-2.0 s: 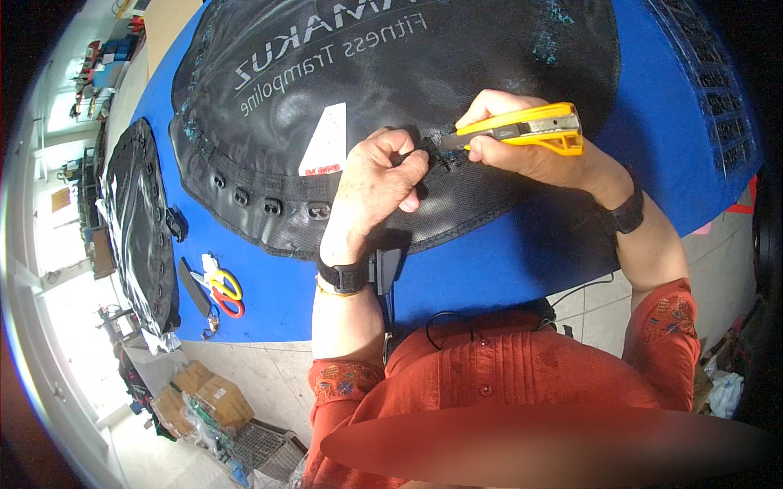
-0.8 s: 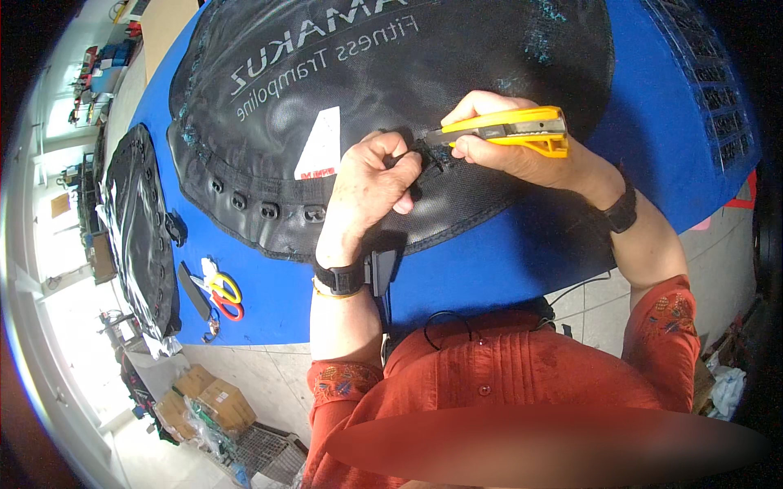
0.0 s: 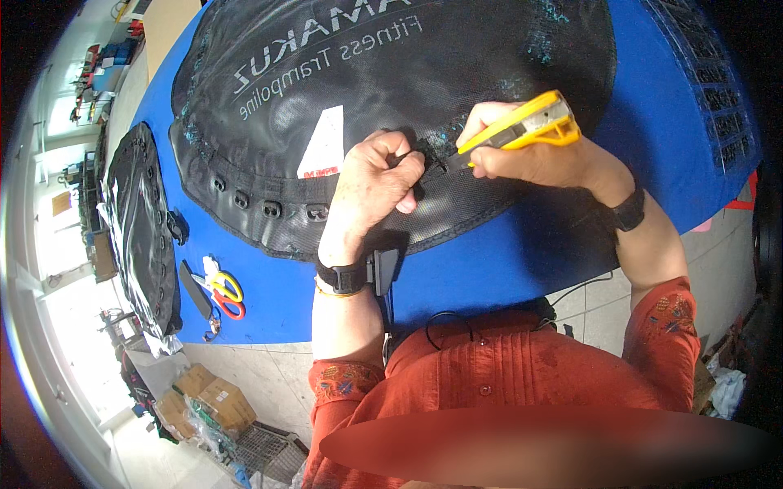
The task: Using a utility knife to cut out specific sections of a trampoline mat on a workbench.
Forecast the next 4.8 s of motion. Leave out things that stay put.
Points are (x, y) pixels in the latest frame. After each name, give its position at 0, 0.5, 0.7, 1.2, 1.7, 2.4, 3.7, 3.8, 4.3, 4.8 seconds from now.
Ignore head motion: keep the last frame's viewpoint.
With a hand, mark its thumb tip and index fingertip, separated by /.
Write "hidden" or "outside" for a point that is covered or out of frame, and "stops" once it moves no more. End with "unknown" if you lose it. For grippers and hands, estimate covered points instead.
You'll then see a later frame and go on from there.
right hand: (477, 159)/(469, 147) (478, 161)/(470, 149) (477, 162)/(467, 148) (468, 153)/(459, 139) (471, 157)/(464, 144) (466, 154)/(456, 141) stops

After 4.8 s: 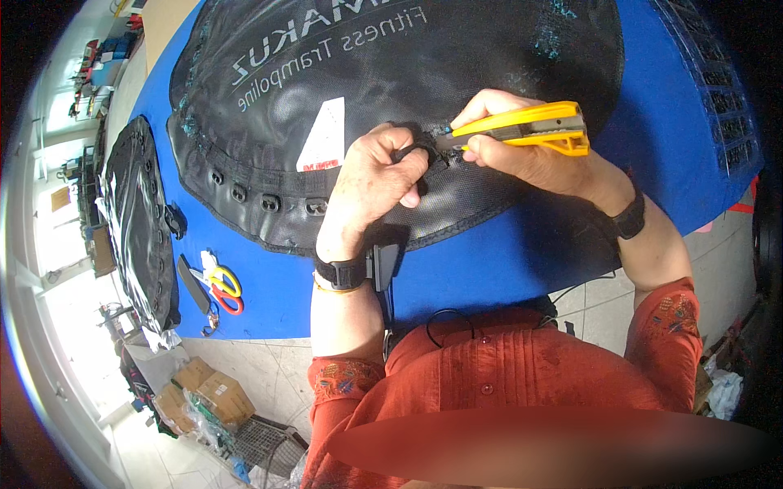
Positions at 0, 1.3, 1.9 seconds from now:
right hand: (470, 148)/(462, 135) (481, 165)/(468, 152) (466, 144)/(459, 131)

